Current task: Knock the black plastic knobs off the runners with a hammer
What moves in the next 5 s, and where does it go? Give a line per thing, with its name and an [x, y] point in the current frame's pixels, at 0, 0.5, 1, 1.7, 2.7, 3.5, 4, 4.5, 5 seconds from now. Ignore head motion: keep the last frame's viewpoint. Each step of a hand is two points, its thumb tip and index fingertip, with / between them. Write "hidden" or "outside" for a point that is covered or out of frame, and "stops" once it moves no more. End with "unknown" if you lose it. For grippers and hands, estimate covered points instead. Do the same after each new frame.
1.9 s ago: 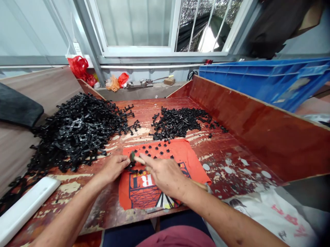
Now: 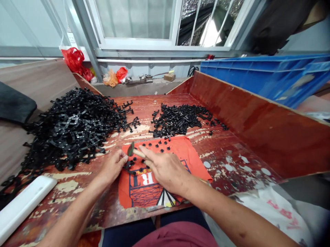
wooden-handled hammer: [139, 153] [137, 157] [148, 158] [154, 162] [178, 178] [175, 170] [172, 172] [139, 149] [138, 142]
black plastic runner: [128, 165] [127, 164] [138, 183] [141, 182] [121, 163] [123, 154] [124, 152] [125, 153] [122, 154]
left hand: [128, 156]/[126, 160] [129, 156]/[128, 158] [147, 177]/[143, 165] [147, 183]/[124, 164] [130, 161]/[122, 161] [129, 150]/[124, 151] stops
right hand: [147, 163]/[139, 149] [147, 163]/[140, 151] [143, 175]/[142, 169] [144, 178]/[143, 174] [174, 189]/[168, 184] [175, 179]/[168, 172] [173, 181]/[168, 182] [145, 154]/[137, 144] [143, 149]/[135, 138]

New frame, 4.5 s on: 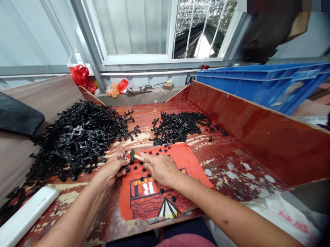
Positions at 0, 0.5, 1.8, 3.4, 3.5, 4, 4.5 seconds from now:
wooden-handled hammer: [139, 158] [138, 151] [160, 168] [146, 161] [143, 158] [144, 158] [143, 154]
black plastic runner: [126, 162] [123, 163] [123, 172] [131, 172] stops
left hand: [132, 160]/[125, 159] [131, 160]/[125, 159] [126, 161]/[125, 164] [135, 166]/[130, 174] stops
right hand: [145, 163]/[138, 153] [143, 158]/[135, 148] [166, 175]/[156, 162] [153, 167]/[145, 155] [149, 166]/[142, 154] stops

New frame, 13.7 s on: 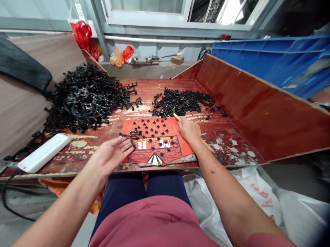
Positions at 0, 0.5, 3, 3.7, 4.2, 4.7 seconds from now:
wooden-handled hammer: [177, 118] [178, 117] hidden [178, 117] [178, 116] [154, 122]
black plastic runner: [131, 137] [135, 134] [104, 132] [124, 131] stops
left hand: [123, 138]/[127, 136] [127, 140]/[137, 139] [118, 132]/[114, 135] [136, 132]/[129, 133] [138, 133]/[131, 133] [137, 133]/[131, 134]

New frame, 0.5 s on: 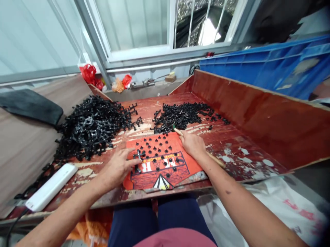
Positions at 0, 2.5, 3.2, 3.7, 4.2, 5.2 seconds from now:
wooden-handled hammer: [179, 132] hidden [179, 133] [179, 132] [155, 143] [147, 157]
black plastic runner: [139, 157] [108, 160] [127, 155] stops
left hand: [131, 165]/[141, 162] [121, 159]/[117, 162] [138, 156]/[132, 156] [141, 156]/[135, 157] stops

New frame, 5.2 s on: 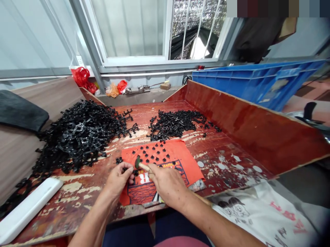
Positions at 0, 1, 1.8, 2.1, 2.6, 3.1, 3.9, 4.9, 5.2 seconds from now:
wooden-handled hammer: [145, 167] [144, 171] [178, 157] [206, 149] [197, 147] stops
black plastic runner: [124, 167] [121, 168] [133, 170] [77, 83] hidden hidden hidden hidden hidden
small black plastic knob: hidden hidden hidden hidden hidden [155, 116] [145, 173] [157, 178] [156, 176]
left hand: [137, 166]/[133, 169] [136, 167]/[131, 171] [142, 179]/[140, 176] [84, 88]/[67, 72] [150, 127]/[149, 127] [159, 116]/[157, 116] [149, 174]/[143, 180] [159, 177]/[152, 180] [158, 175]/[152, 180]
right hand: [152, 175]/[148, 169] [155, 181]/[144, 165] [185, 164]/[175, 151] [214, 158]/[205, 144] [207, 157]/[197, 143] [207, 157]/[197, 143] [204, 156]/[199, 144] stops

